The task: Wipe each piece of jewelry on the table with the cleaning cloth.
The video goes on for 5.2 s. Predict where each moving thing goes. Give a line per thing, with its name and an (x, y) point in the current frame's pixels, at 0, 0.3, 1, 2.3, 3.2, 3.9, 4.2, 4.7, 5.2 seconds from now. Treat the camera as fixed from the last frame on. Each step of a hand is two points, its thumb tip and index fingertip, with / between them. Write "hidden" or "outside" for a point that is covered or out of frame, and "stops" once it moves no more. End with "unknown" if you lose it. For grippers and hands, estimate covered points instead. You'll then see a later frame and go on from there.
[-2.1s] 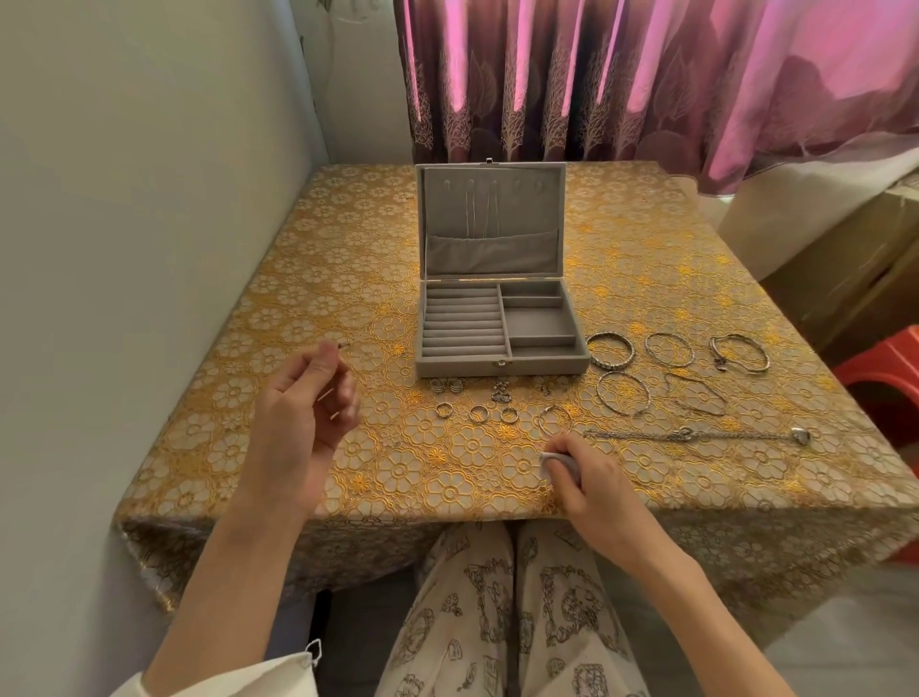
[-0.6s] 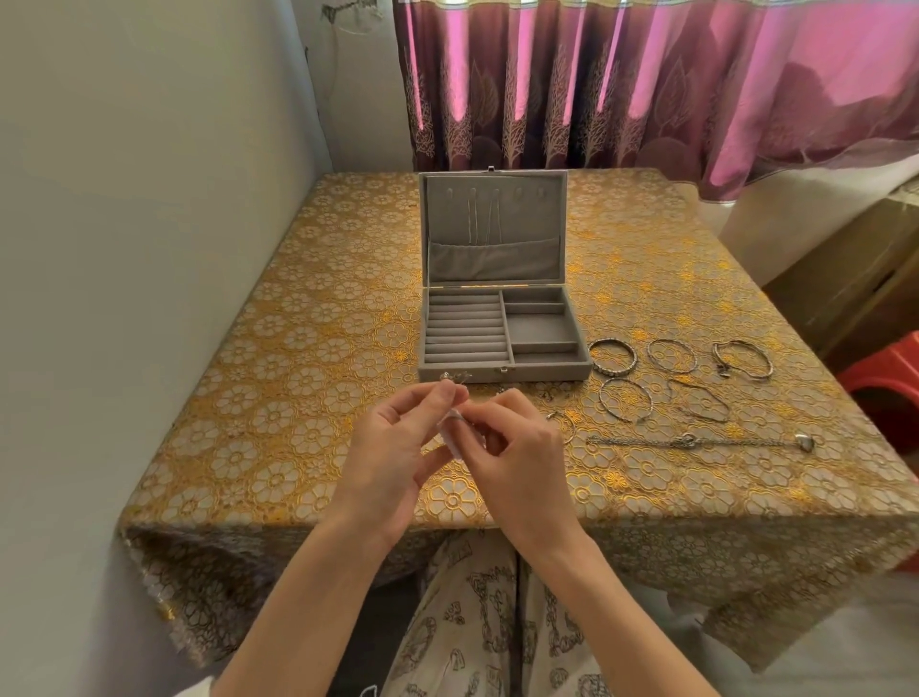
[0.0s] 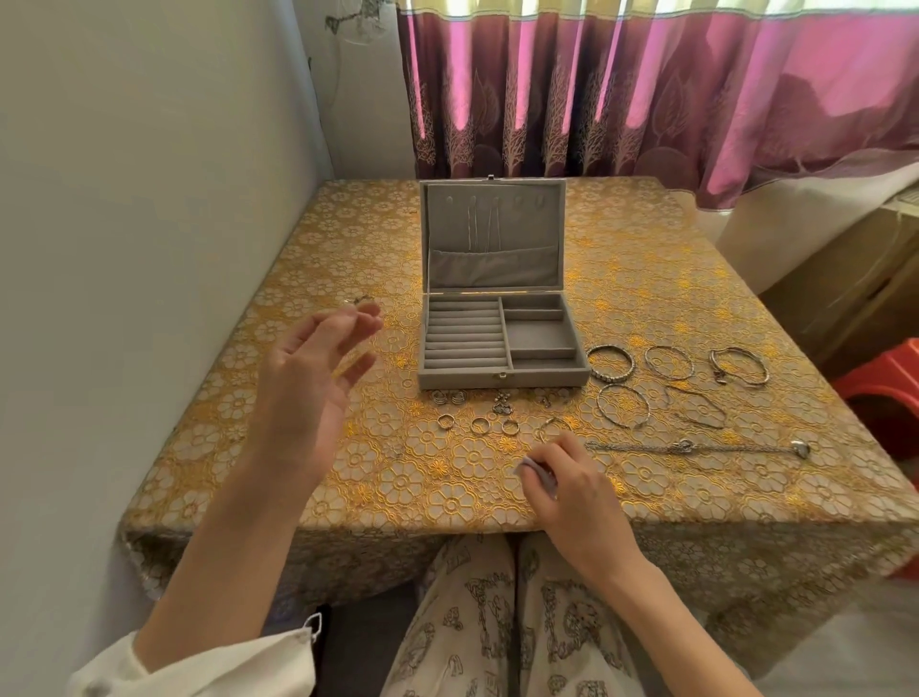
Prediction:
small white cleaning cloth: (534, 470) (528, 438) (548, 329) hidden hidden hidden hidden hidden (551, 287)
thin silver chain necklace: (363, 322) (408, 338) (504, 301) (521, 212) (518, 210) (521, 213) (518, 222) stops
left hand: (355, 316)/(367, 317) (404, 332)/(422, 348) (485, 322)/(486, 317) (512, 206)/(509, 210) (498, 221)/(500, 223) (515, 224)/(522, 227) (512, 241)/(514, 242) (509, 256)/(510, 255) (517, 256)/(523, 250)
right hand: (519, 465)/(521, 470) (521, 425)/(512, 414) (518, 286)/(511, 311) (528, 207)/(530, 229) (521, 217)/(529, 234) (525, 233)/(529, 234) (525, 229)/(520, 229) (521, 231)/(516, 230) (546, 256)/(528, 259)

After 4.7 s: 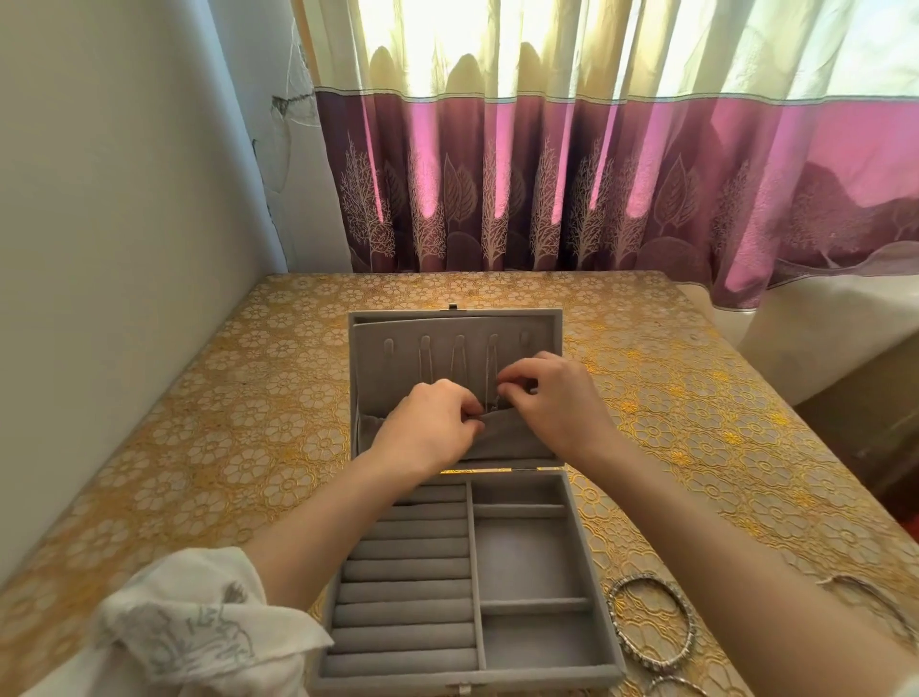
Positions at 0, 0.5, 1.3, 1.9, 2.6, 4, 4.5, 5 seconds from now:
small white cleaning cloth: hidden (547, 500) outside outside outside outside outside outside
left hand: (482, 417)/(485, 408) (488, 454)/(499, 437) outside outside outside outside outside outside
right hand: (500, 378)/(492, 373) (537, 448)/(509, 445) outside outside outside outside outside outside

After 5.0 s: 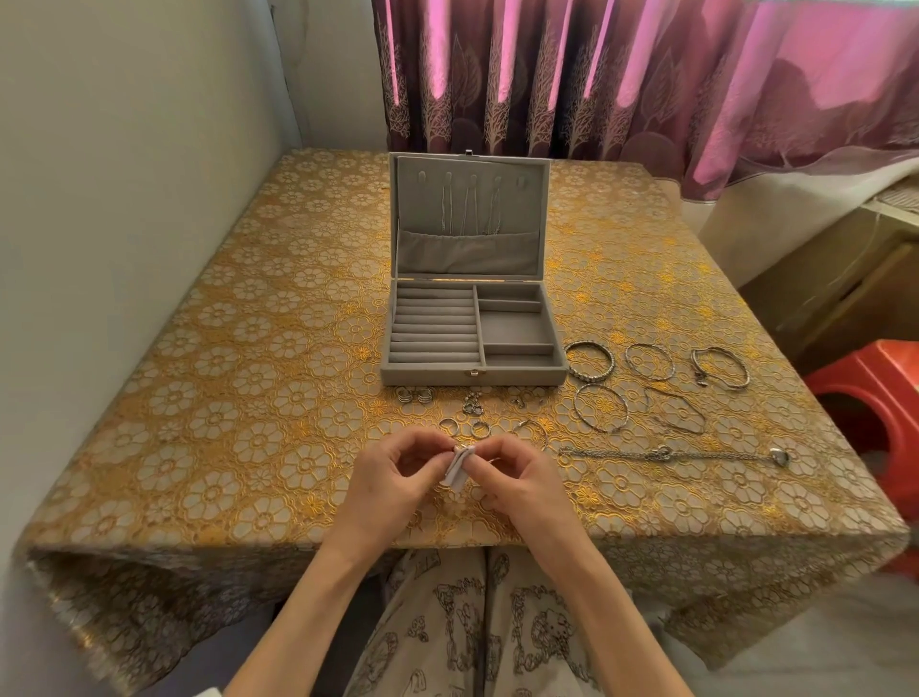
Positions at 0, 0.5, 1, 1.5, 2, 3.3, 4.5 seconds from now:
small white cleaning cloth: (457, 469) (455, 469) (455, 478) (455, 478) (459, 470) (471, 459) (496, 324)
left hand: (456, 459)/(460, 447) (455, 456)/(456, 436) (451, 461)/(465, 451) (448, 463)/(463, 453) (452, 461)/(465, 452) (446, 447)/(446, 432) (408, 287)/(416, 289)
right hand: (458, 458)/(457, 459) (459, 459)/(459, 464) (459, 462)/(456, 470) (458, 461)/(456, 472) (460, 459)/(451, 469) (481, 449)/(473, 452) (497, 315)/(501, 318)

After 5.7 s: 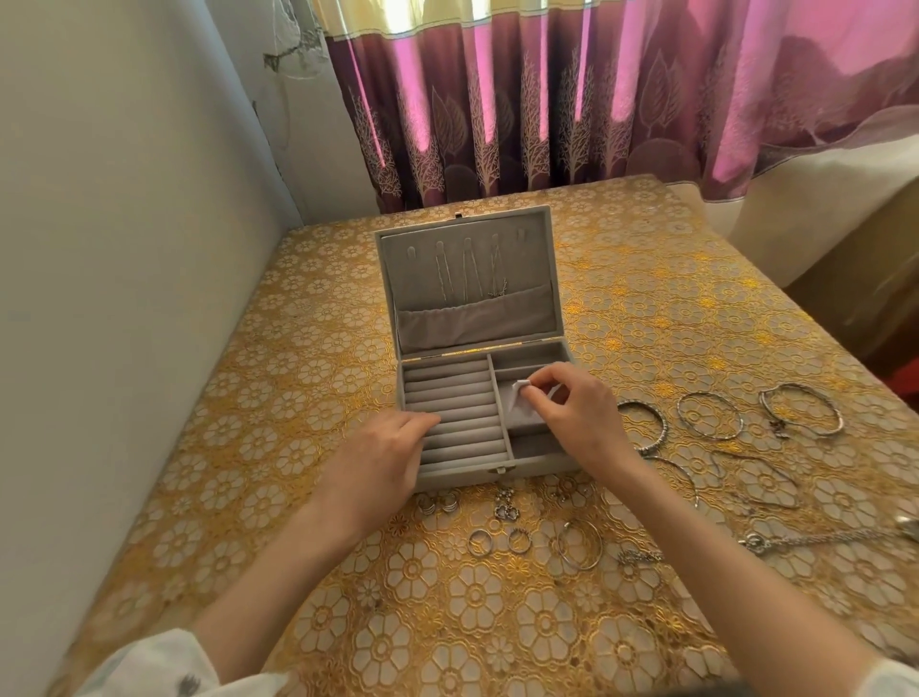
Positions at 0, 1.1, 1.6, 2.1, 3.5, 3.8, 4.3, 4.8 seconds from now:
small white cleaning cloth: (523, 404) (498, 593) (496, 600) (502, 607) (503, 611) (505, 605) (507, 597) (512, 579)
small silver ring: (480, 543) (486, 570) (494, 574) (497, 579) hidden (498, 590) (501, 580) (465, 494)
left hand: (420, 439)/(438, 412) (484, 573)/(486, 562) (494, 580)/(499, 562) (497, 587)/(499, 561) (496, 588)/(510, 574) (500, 591)/(503, 573) (503, 588)/(506, 572) (497, 577)/(513, 562)
right hand: (523, 388)/(525, 390) (503, 577)/(503, 580) (499, 581)/(489, 578) (506, 593)/(491, 598) (504, 595)/(498, 611) (512, 596)/(496, 601) (506, 581)/(500, 595) (518, 563)/(508, 571)

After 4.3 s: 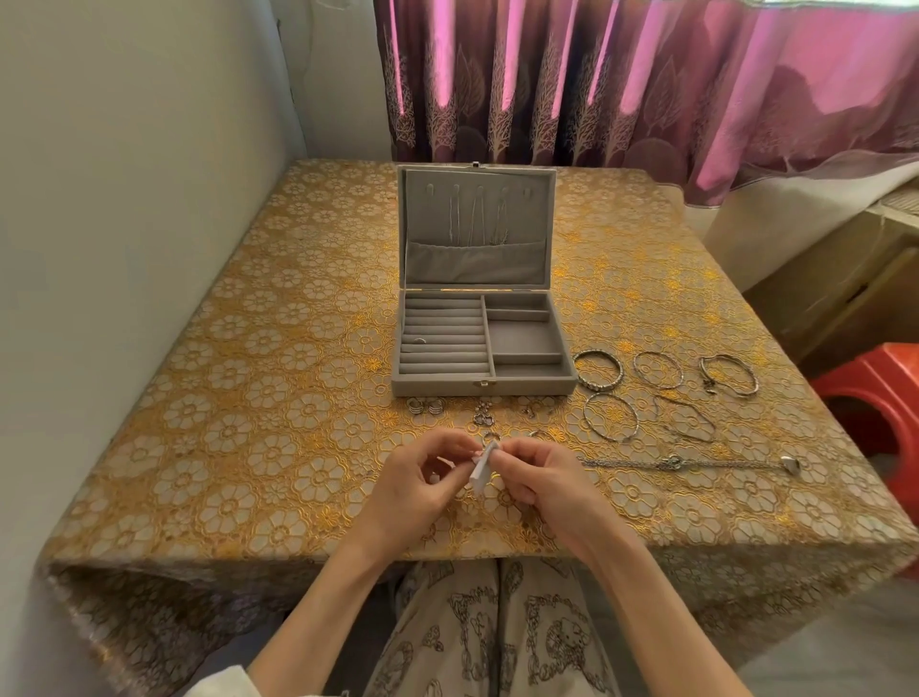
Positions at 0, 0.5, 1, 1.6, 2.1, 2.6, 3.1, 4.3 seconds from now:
small white cleaning cloth: (482, 467) (487, 455) (529, 358) (524, 354) (526, 356) (546, 422) (535, 454) (483, 463)
small silver ring: (478, 456) (455, 391) (437, 339) (450, 336) stops
left hand: (478, 464)/(483, 450) (475, 453)/(490, 443) (434, 337)/(442, 328) (441, 336)/(451, 333) (425, 353)/(455, 330) (512, 444)/(505, 428) (496, 444)/(495, 435) (475, 453)/(478, 444)
right hand: (483, 455)/(477, 466) (494, 442)/(485, 451) (532, 347)/(527, 353) (528, 344)/(525, 345) (531, 348)/(528, 347) (550, 412)/(546, 416) (536, 438)/(534, 442) (485, 458)/(479, 443)

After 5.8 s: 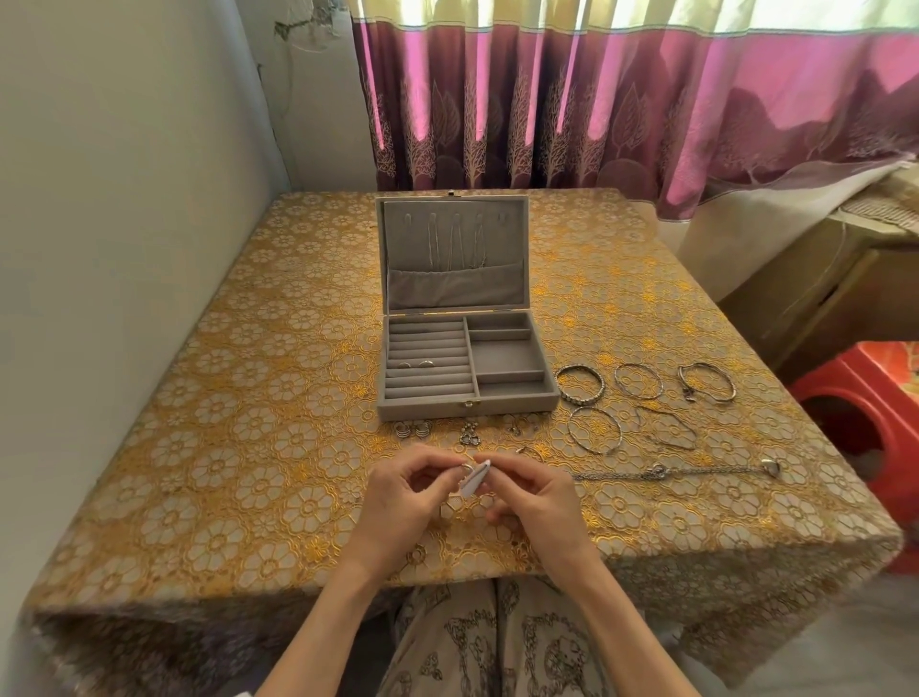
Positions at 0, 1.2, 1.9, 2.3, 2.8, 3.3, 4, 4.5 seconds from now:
small white cleaning cloth: (474, 479) (469, 495) (475, 501) (477, 499) (476, 499) (471, 494) stops
left hand: (465, 476)/(472, 463) (464, 476)/(470, 468) (470, 481)/(474, 475) (469, 479)/(472, 475) (470, 478)/(475, 481) (460, 466)/(460, 467) (460, 469)/(467, 473) (461, 473)/(465, 476)
right hand: (481, 473)/(471, 456) (466, 484)/(466, 485) (468, 487)/(466, 495) (467, 486)/(468, 495) (467, 482)/(469, 495) (466, 486)/(465, 484) (456, 482)/(463, 487) (461, 479)/(464, 495)

